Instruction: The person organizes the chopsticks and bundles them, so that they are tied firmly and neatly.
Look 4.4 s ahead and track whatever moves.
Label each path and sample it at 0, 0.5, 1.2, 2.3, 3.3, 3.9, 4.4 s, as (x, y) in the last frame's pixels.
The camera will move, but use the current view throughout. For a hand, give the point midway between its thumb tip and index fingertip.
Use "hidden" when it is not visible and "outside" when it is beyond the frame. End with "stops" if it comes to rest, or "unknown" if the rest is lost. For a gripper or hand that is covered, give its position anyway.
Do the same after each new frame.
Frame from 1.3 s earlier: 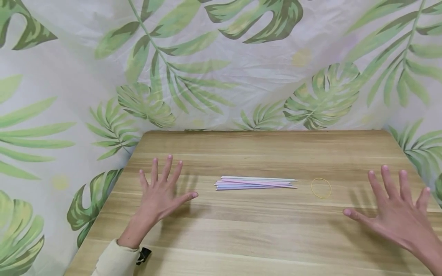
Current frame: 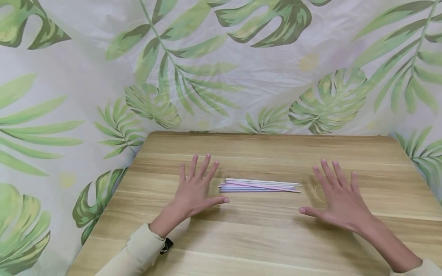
right hand: (299, 186) (281, 182) (265, 181) (264, 181) (264, 187) stops

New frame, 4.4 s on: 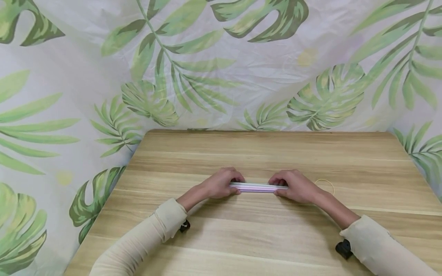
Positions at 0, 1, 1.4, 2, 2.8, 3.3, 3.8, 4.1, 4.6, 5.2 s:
bunch of pastel chopsticks: (259, 188) (259, 188) (259, 188) (259, 187) (261, 179) (263, 175) stops
left hand: (235, 187) (236, 186) (235, 186) (235, 187) (235, 179) (236, 174) (238, 178) (239, 178) (240, 172) (243, 174)
right hand: (263, 187) (264, 189) (265, 189) (265, 190) (267, 181) (269, 175) stops

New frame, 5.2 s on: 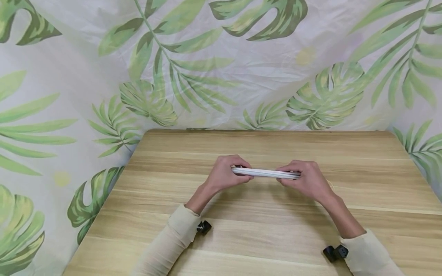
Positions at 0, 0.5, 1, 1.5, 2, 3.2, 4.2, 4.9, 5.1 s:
bunch of pastel chopsticks: (264, 173) (264, 173) (264, 173) (263, 174) (264, 171) (266, 165) stops
left hand: (243, 174) (236, 171) (235, 172) (233, 174) (237, 173) (244, 166) stops
right hand: (269, 176) (267, 176) (267, 175) (264, 176) (268, 174) (271, 164) (286, 157) (286, 160) (285, 161)

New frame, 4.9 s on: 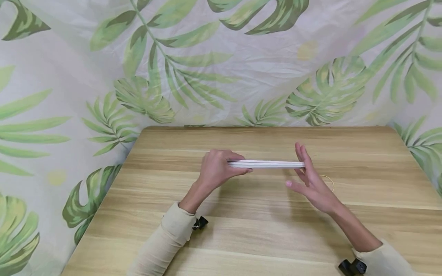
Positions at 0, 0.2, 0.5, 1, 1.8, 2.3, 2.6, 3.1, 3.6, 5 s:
bunch of pastel chopsticks: (262, 164) (261, 165) (261, 163) (257, 165) (259, 170) (261, 172) (262, 172) (263, 174) (265, 174) (260, 159)
yellow rubber band: (326, 184) (326, 184) (326, 184) (326, 184) (326, 184) (324, 187) (325, 188) (324, 188) (312, 175) (295, 167)
left hand: (240, 166) (239, 166) (236, 165) (233, 167) (236, 172) (237, 173) (237, 174) (239, 174) (241, 174) (235, 164)
right hand: (286, 161) (284, 162) (294, 159) (313, 170) (310, 178) (310, 179) (310, 178) (311, 176) (305, 169) (285, 171)

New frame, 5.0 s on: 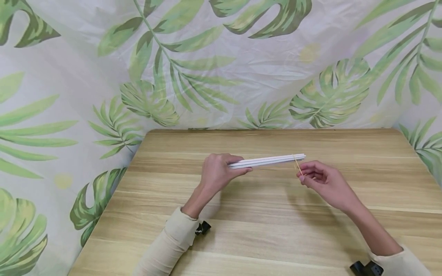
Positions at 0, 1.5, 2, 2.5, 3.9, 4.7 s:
bunch of pastel chopsticks: (264, 161) (263, 161) (263, 159) (267, 158) (272, 172) (270, 168)
yellow rubber band: (299, 168) (289, 176) (289, 177) (294, 175) (299, 180) (299, 177)
right hand: (289, 173) (273, 185) (275, 177) (281, 172) (283, 178) (292, 173)

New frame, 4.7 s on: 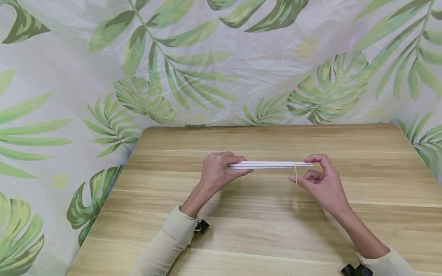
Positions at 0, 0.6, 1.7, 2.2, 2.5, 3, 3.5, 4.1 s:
bunch of pastel chopsticks: (268, 165) (265, 161) (261, 160) (259, 158) (261, 154) (262, 159) (262, 165) (265, 166)
yellow rubber band: (296, 173) (297, 170) (286, 178) (293, 173) (295, 168) (298, 170) (303, 169) (297, 169)
left hand: (241, 166) (239, 163) (236, 163) (236, 161) (236, 159) (235, 161) (235, 165) (238, 166)
right hand: (290, 170) (288, 171) (271, 184) (282, 172) (284, 169) (288, 169) (287, 169) (283, 172)

